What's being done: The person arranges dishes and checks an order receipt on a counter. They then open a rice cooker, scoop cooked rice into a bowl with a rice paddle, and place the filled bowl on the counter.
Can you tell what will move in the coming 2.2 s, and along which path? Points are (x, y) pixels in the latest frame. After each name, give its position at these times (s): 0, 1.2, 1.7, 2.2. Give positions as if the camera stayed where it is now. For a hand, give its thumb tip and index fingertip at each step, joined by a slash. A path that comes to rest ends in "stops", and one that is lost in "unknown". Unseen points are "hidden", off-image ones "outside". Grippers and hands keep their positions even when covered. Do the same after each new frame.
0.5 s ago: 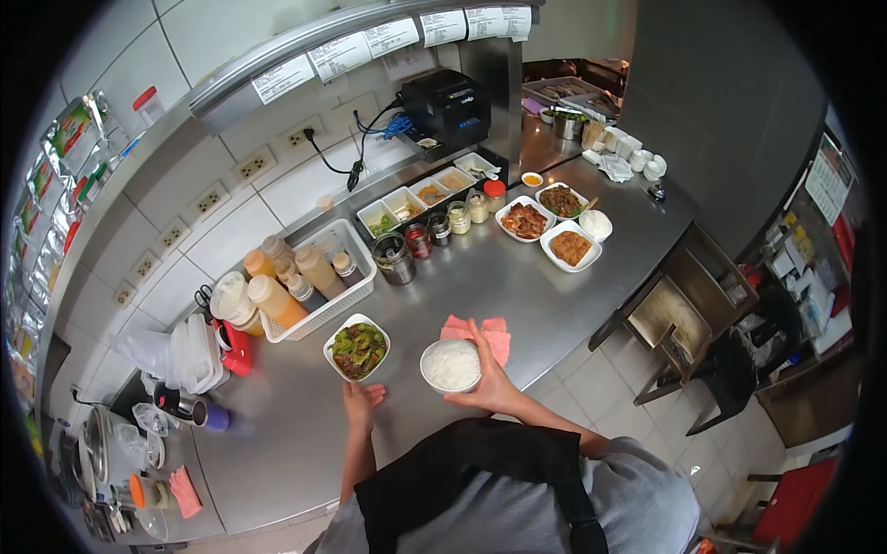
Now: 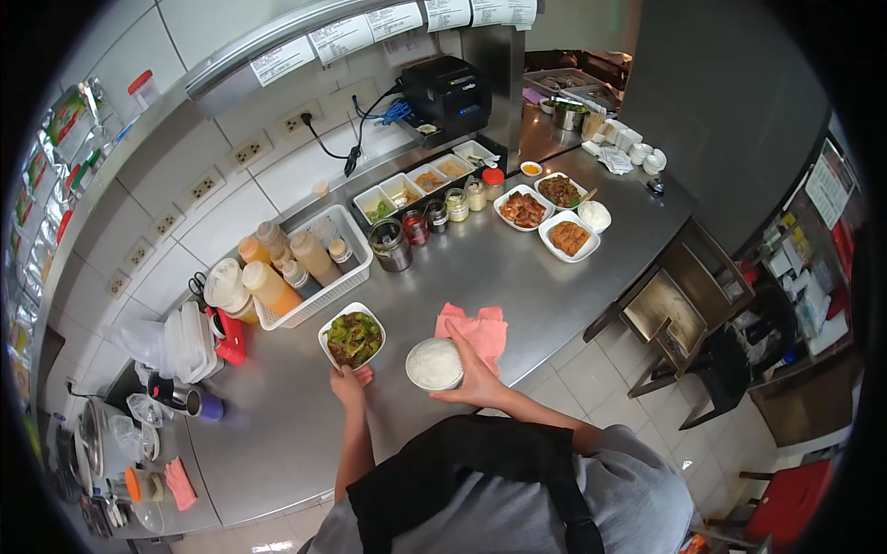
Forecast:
square white bowl of green pepper stir-fry: (352, 338) (326, 390) (324, 364) (321, 363)
round white bowl of rice: (434, 364) (400, 357) (384, 312) (384, 312)
pink cleaning cloth: (475, 335) (475, 335) (475, 335) (477, 282)
left hand: (343, 364)/(343, 361) (321, 420)/(317, 414) (315, 393)/(306, 391) (338, 411)/(320, 401)
right hand: (435, 397)/(450, 324) (403, 383)/(412, 325) (401, 344)/(405, 294) (456, 290)/(457, 270)

